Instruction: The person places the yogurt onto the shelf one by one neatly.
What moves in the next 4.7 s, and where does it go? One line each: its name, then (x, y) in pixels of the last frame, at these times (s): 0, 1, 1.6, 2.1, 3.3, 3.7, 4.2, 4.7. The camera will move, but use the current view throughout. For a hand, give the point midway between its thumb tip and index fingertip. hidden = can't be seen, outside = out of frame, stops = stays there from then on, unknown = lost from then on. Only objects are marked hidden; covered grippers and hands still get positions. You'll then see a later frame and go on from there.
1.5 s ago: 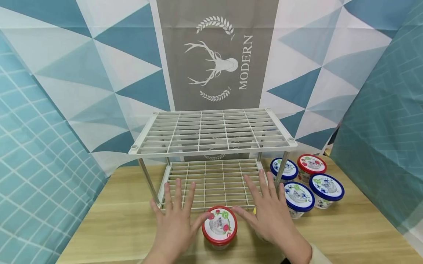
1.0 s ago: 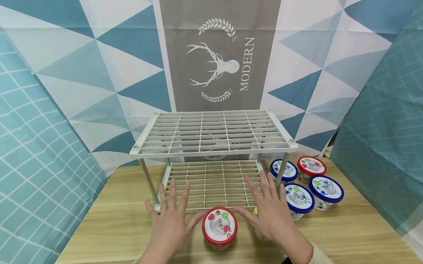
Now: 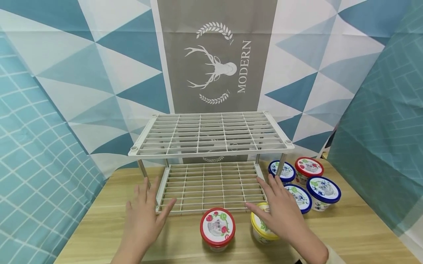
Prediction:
left hand: (161, 190) (135, 183) (137, 180) (141, 179) stops
right hand: (248, 190) (262, 199) (269, 207) (275, 217) (273, 227) (271, 226) stops

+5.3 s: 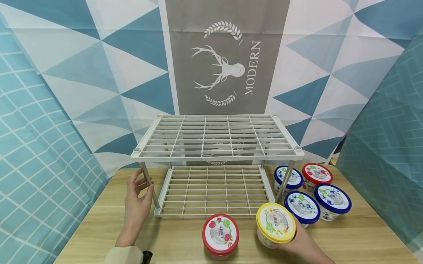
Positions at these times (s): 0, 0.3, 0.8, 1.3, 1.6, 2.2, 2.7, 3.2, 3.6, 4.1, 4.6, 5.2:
yogurt tub with yellow lid: (275, 226) (276, 222) (276, 217) (274, 211) (272, 209) (271, 204) (271, 202) (266, 200) (263, 195) (258, 187) (254, 180) (249, 170)
right hand: (275, 228) (276, 224) (275, 219) (273, 212) (271, 209) (269, 203) (268, 201) (264, 199) (260, 193) (254, 187) (251, 177) (246, 168)

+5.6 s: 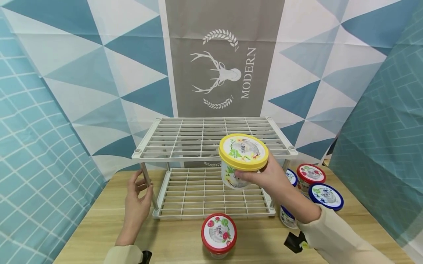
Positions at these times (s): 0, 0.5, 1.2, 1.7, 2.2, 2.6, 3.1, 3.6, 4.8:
yogurt tub with yellow lid: (243, 161) (231, 152) (219, 144) (213, 139) (206, 136) (205, 134) (199, 132) (196, 132) (187, 130)
right hand: (238, 160) (226, 150) (213, 140) (208, 135) (201, 132) (198, 129) (192, 128) (189, 126) (179, 126)

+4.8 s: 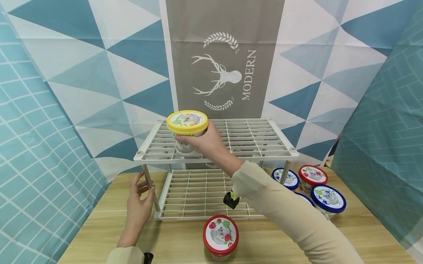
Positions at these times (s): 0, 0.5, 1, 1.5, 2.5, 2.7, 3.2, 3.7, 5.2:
right hand: (180, 127) (180, 128) (180, 128) (179, 128) (179, 129) (183, 131) (198, 133) (211, 135) (233, 171)

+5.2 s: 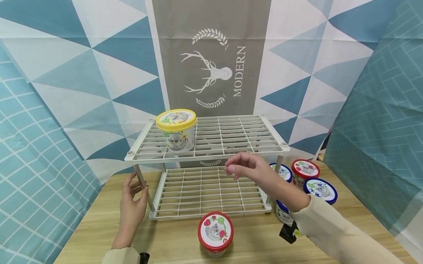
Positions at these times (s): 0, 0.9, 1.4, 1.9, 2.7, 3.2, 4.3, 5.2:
right hand: (225, 168) (232, 201) (232, 216) (230, 225) (222, 234) (218, 235) (213, 235) (211, 234)

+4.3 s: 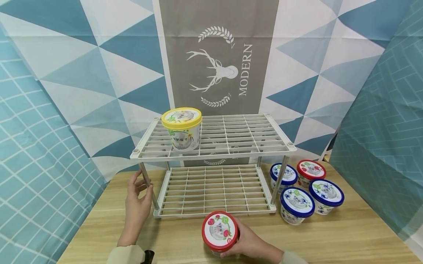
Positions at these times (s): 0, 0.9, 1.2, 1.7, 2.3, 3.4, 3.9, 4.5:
yogurt tub with red lid: (220, 233) (220, 232) (222, 229) (230, 221) (238, 212) (243, 207) (244, 205) (245, 201)
right hand: (217, 234) (215, 234) (218, 231) (228, 222) (237, 215) (242, 209) (243, 207) (243, 203)

